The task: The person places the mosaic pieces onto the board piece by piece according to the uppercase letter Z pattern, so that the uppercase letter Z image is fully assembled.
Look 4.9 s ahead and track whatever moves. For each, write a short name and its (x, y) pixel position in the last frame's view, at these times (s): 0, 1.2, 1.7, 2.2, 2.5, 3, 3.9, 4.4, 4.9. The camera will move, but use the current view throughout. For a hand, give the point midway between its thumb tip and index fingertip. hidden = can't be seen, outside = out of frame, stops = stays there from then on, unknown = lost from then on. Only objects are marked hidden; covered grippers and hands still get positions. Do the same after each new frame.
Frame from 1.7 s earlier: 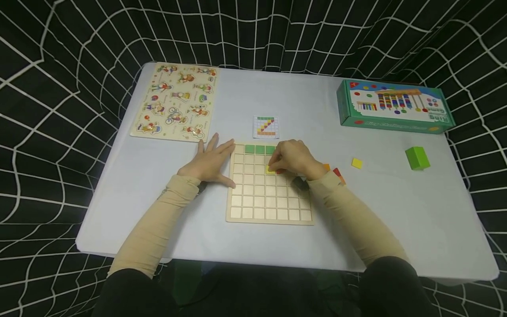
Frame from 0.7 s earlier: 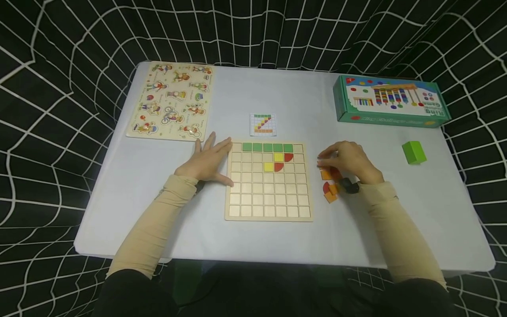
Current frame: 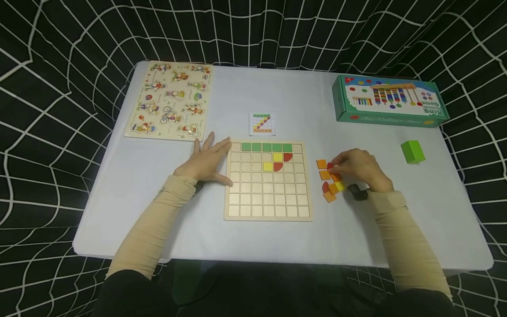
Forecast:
red quarter-circle tile: (331, 166) (291, 164) (267, 177) stops
yellow square tile: (354, 158) (354, 158) (354, 158) (354, 158) (354, 158) (354, 157) (341, 153) (296, 157) (262, 173)
right hand: (337, 168) (296, 164) (270, 178) (271, 177) (295, 165) (348, 156) (345, 155) (301, 159) (266, 176)

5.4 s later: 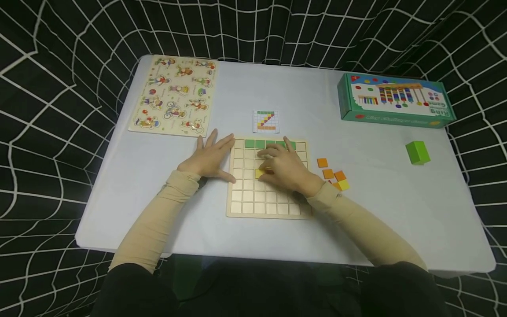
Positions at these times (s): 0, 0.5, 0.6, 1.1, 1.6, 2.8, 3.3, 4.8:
red quarter-circle tile: (329, 186) (329, 186) (329, 186) (329, 186) (328, 185) (324, 182) (316, 175) (260, 185)
right hand: (265, 175) (271, 172) (276, 170) (324, 163) (337, 187) (331, 183) (320, 178) (262, 185)

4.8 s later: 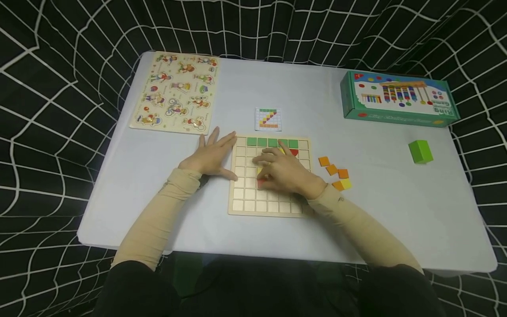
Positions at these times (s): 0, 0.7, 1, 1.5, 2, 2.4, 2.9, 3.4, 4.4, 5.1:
orange square tile: (324, 161) (325, 161) (325, 161) (323, 162) (305, 162) (269, 173) (252, 182) (252, 181) (250, 183) (250, 193)
right hand: (264, 183) (307, 168) (326, 164) (329, 164) (310, 163) (274, 176) (258, 185) (259, 183) (255, 184) (255, 193)

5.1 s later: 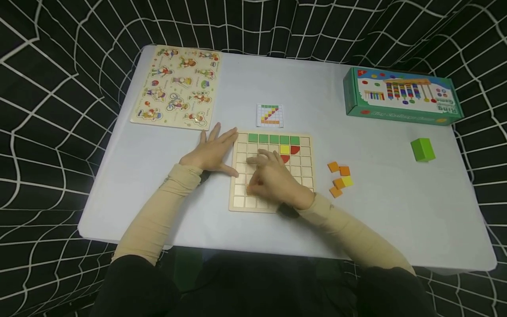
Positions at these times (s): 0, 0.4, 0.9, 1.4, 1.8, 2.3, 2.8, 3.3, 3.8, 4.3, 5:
yellow square tile: (348, 181) (348, 181) (348, 181) (348, 181) (345, 179) (255, 175) (251, 178) stops
orange square tile: (334, 166) (334, 166) (334, 166) (334, 166) (334, 166) (334, 166) (334, 166) (334, 166) (334, 166) (331, 163) (264, 190)
right hand: (256, 190) (257, 187) (310, 172) (354, 182) (350, 178) (259, 177) (254, 177) (284, 167) (343, 166) (342, 164) (273, 192)

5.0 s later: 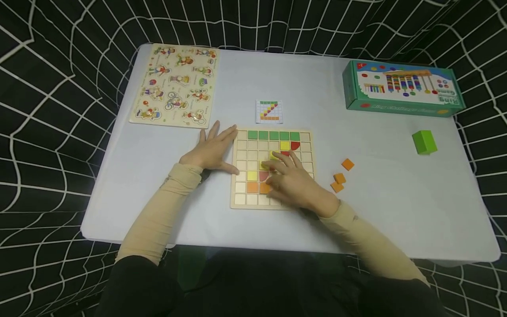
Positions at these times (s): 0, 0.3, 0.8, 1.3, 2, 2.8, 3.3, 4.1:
orange square tile: (347, 164) (347, 164) (348, 164) (348, 165) (311, 161) (275, 187) stops
right hand: (273, 189) (272, 189) (320, 165) (356, 168) (320, 163) (282, 190) (296, 177) (346, 180)

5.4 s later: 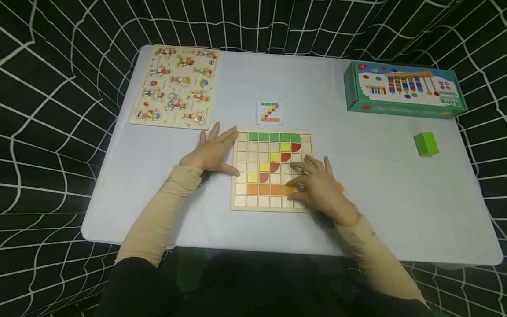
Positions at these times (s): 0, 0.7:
right hand: (294, 192) (343, 191)

